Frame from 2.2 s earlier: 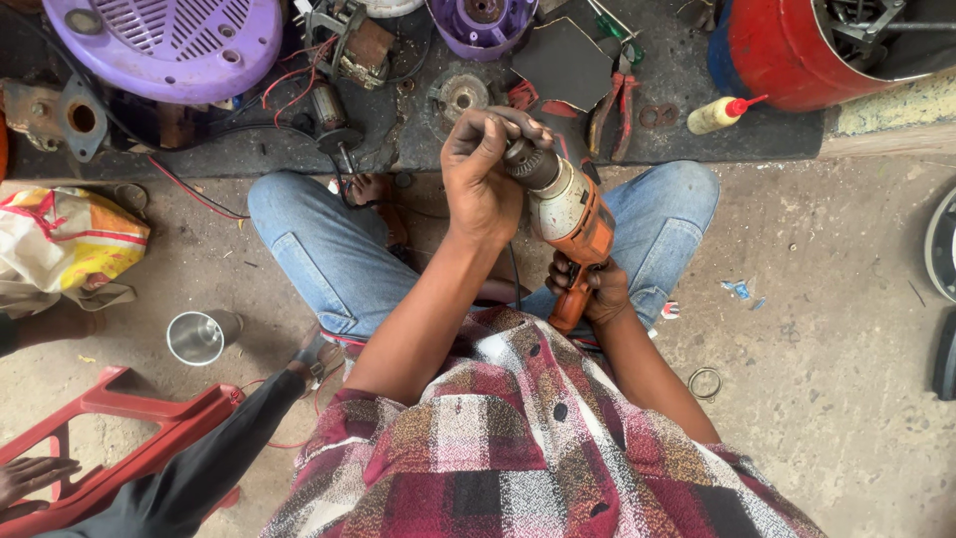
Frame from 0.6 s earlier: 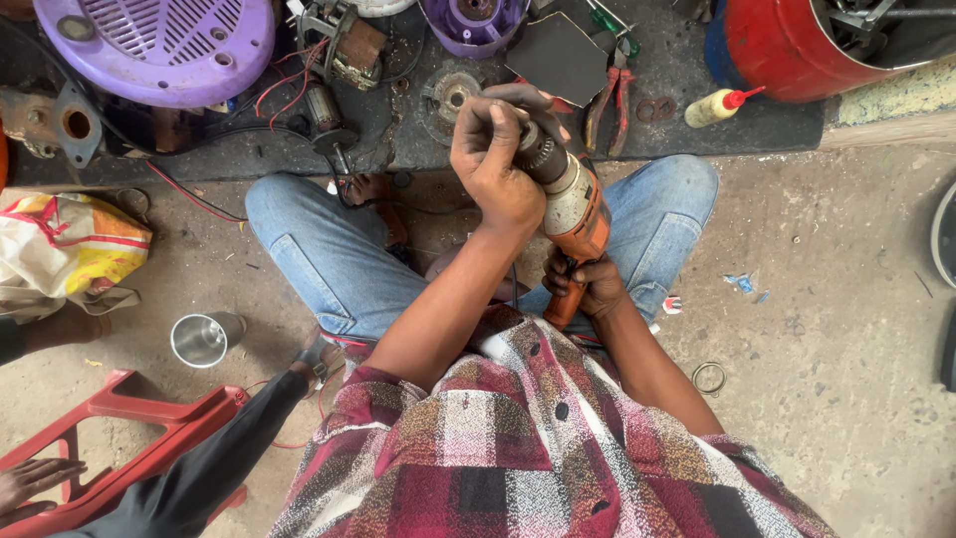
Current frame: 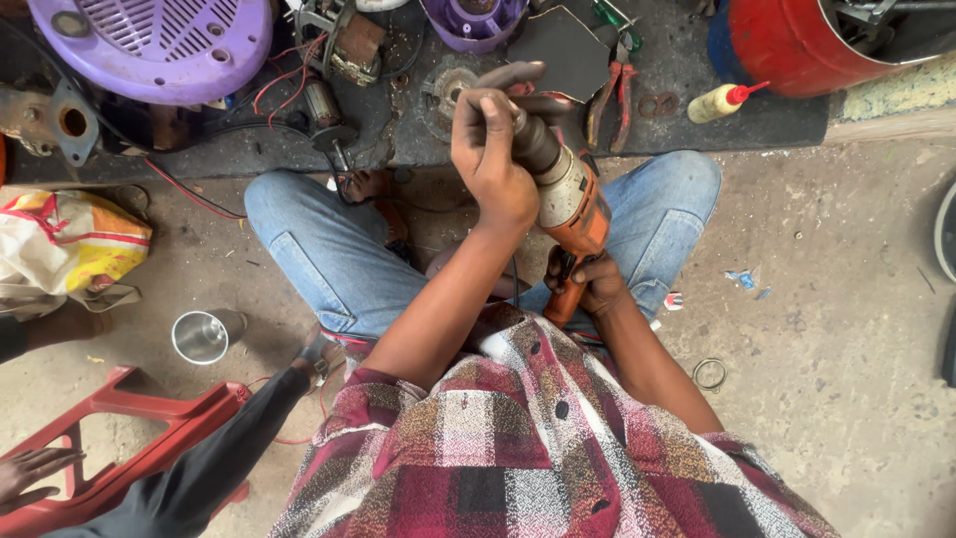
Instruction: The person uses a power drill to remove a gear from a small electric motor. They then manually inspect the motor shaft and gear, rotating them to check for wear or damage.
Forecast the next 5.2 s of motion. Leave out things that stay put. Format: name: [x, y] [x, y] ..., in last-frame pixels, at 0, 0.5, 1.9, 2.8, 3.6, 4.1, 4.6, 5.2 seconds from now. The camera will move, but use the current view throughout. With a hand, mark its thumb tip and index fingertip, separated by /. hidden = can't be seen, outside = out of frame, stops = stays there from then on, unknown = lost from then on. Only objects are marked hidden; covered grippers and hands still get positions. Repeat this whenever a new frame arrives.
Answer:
orange and silver power drill: [572, 206] [569, 204] [566, 201] [582, 207] [614, 240] [603, 225] stops
small metal bit: hidden hidden hidden hidden hidden [501, 138] [567, 134] [578, 145]
left hand: [489, 99]/[513, 113] [494, 86]/[507, 88] [464, 55]/[490, 87] [449, 86]/[475, 101] [496, 138]/[509, 137] [510, 146]/[503, 97] [572, 144]/[583, 123] [567, 142]/[568, 137]
right hand: [572, 272]/[551, 236] [567, 271]/[546, 240] [567, 270]/[544, 230] [588, 273]/[562, 236] [610, 293]/[581, 248] [607, 285]/[573, 241] [606, 283]/[570, 247] [600, 281]/[568, 243]

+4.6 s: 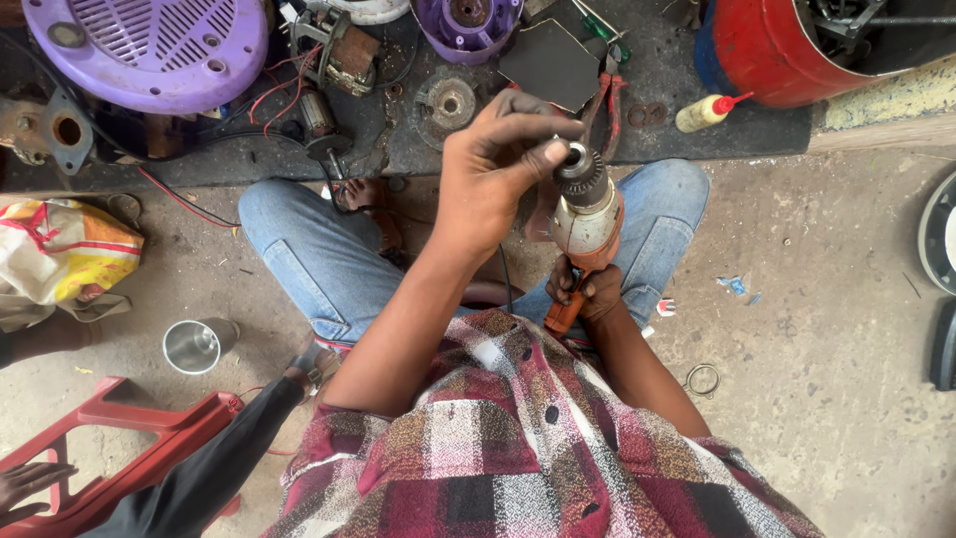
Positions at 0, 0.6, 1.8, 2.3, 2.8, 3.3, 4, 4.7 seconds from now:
orange and silver power drill: [587, 229] [587, 228] [576, 228] [573, 221] stops
left hand: [563, 151]/[575, 130] [558, 148]/[559, 144] [544, 146]/[545, 143] [533, 123]/[529, 121] [521, 124]/[526, 127] [511, 124]/[516, 127] stops
right hand: [595, 290]/[560, 253] [589, 288]/[557, 250] [579, 288]/[545, 253] [576, 283]/[541, 246] stops

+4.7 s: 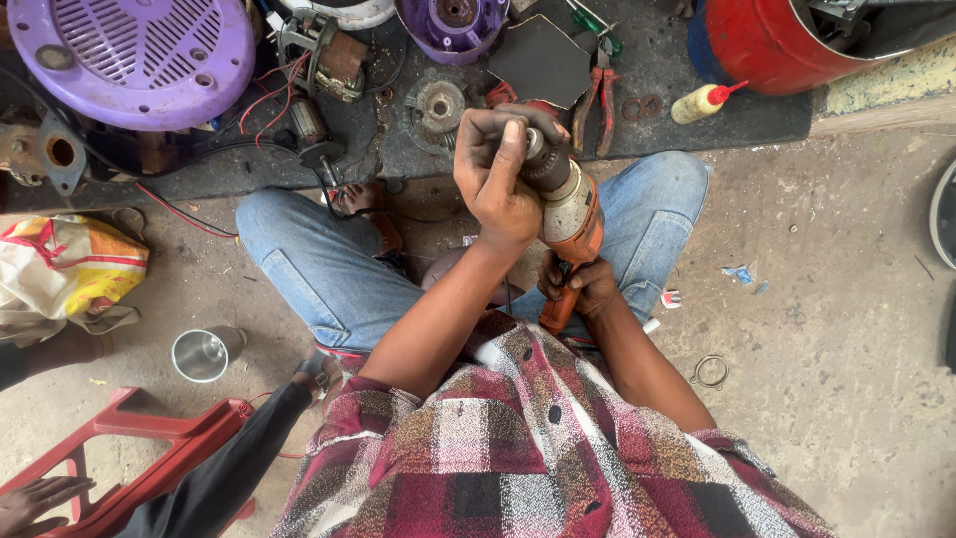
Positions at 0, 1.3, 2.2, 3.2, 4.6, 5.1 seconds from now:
left hand: [512, 126]/[519, 129] [505, 161]/[573, 158] [508, 161]/[540, 138] [525, 160]/[537, 164] [534, 175]/[540, 162] [533, 160]/[538, 155]

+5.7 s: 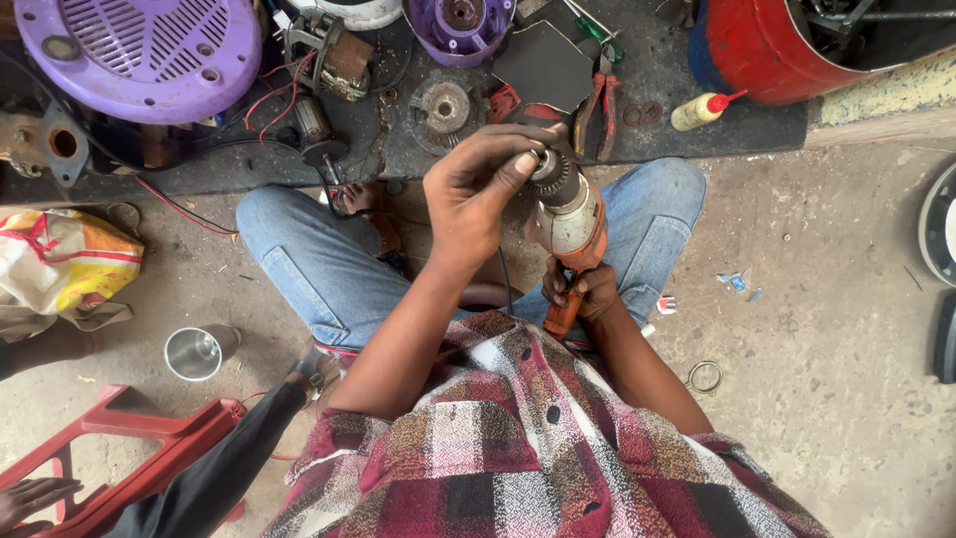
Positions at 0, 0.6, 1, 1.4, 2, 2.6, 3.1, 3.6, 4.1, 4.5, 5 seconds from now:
orange and silver power drill: [572, 226] [571, 228] [576, 228] [575, 233] [567, 234] [563, 232] [565, 233] [567, 224] [563, 220] [554, 218] [553, 219]
left hand: [531, 159]/[538, 147] [535, 160]/[541, 151] [546, 162]/[550, 150] [547, 167]/[552, 160] [533, 196]/[546, 174] [515, 185]/[526, 170] [524, 182]/[520, 181] [568, 188]/[566, 138] [521, 139]/[547, 152] [518, 147]/[526, 150] [530, 155]/[530, 151]
right hand: [583, 287]/[547, 254] [581, 286]/[546, 255] [584, 287]/[547, 253] [582, 289]/[548, 255] [575, 285]/[536, 251] [577, 279]/[538, 247] [580, 279]/[542, 247] [579, 279]/[543, 247] [574, 271]/[544, 245] [557, 264]/[547, 246] [547, 263]/[563, 230]

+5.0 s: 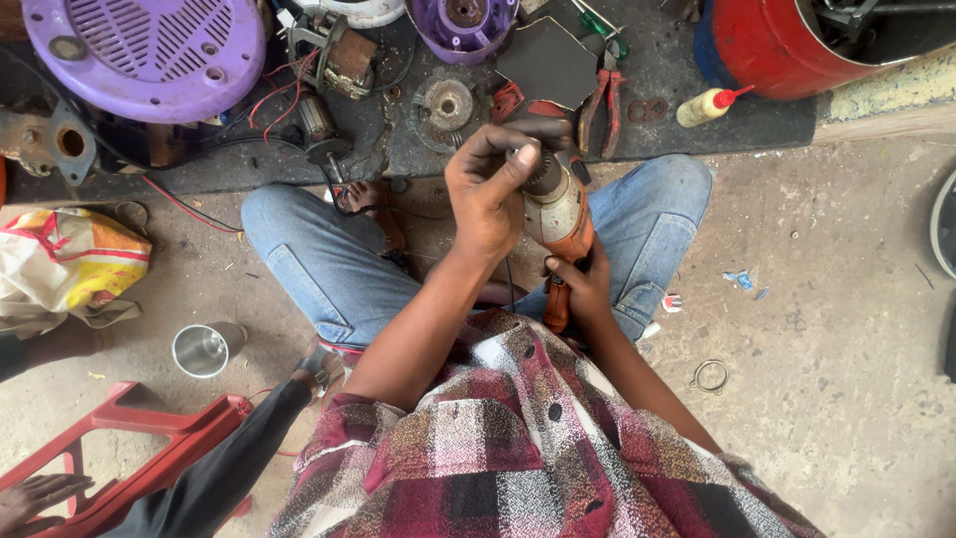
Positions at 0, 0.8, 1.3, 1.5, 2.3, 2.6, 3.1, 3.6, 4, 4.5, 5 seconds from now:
left hand: [531, 153]/[531, 150] [533, 156]/[533, 152] [553, 162]/[553, 154] [547, 157]/[546, 149] [562, 163]/[559, 152] [565, 161]/[568, 158] [564, 159]/[569, 147] [538, 156]/[565, 149] [515, 152]/[542, 153] [493, 163]/[523, 161] [503, 180]/[532, 169]
right hand: [551, 261]/[567, 227] [543, 258]/[575, 219] [562, 259]/[567, 223] [569, 255]/[567, 222] [538, 272]/[556, 223] [537, 273]/[555, 223] [540, 269]/[553, 221] [546, 265]/[556, 222] [552, 269]/[551, 230] [570, 278]/[553, 248] [576, 286]/[555, 257]

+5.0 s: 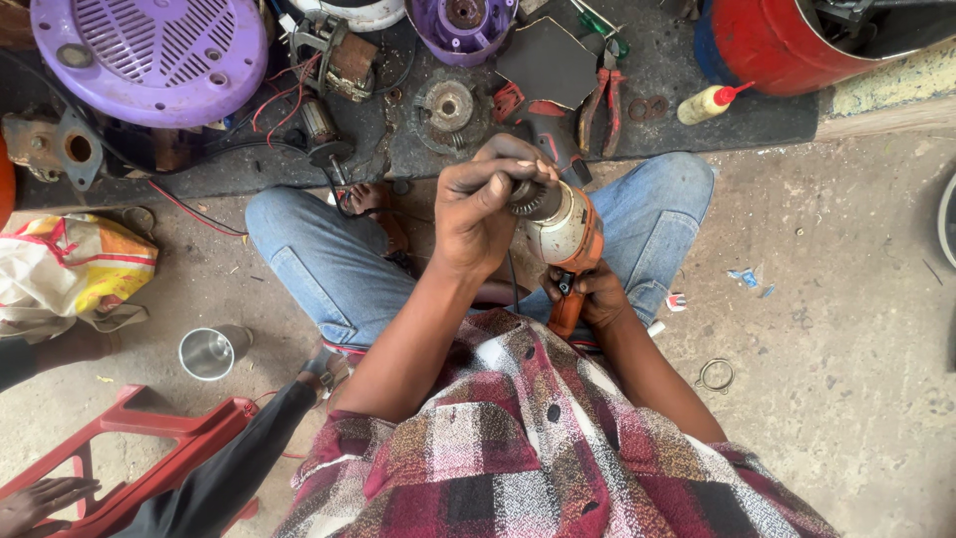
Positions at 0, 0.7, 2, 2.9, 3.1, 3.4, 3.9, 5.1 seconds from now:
left hand: [499, 185]/[528, 173] [486, 168]/[516, 173] [481, 171]/[509, 167] [480, 173]/[508, 166] [483, 173]/[512, 168] [483, 172]/[510, 168] [485, 174]/[511, 170] [485, 177]/[493, 160]

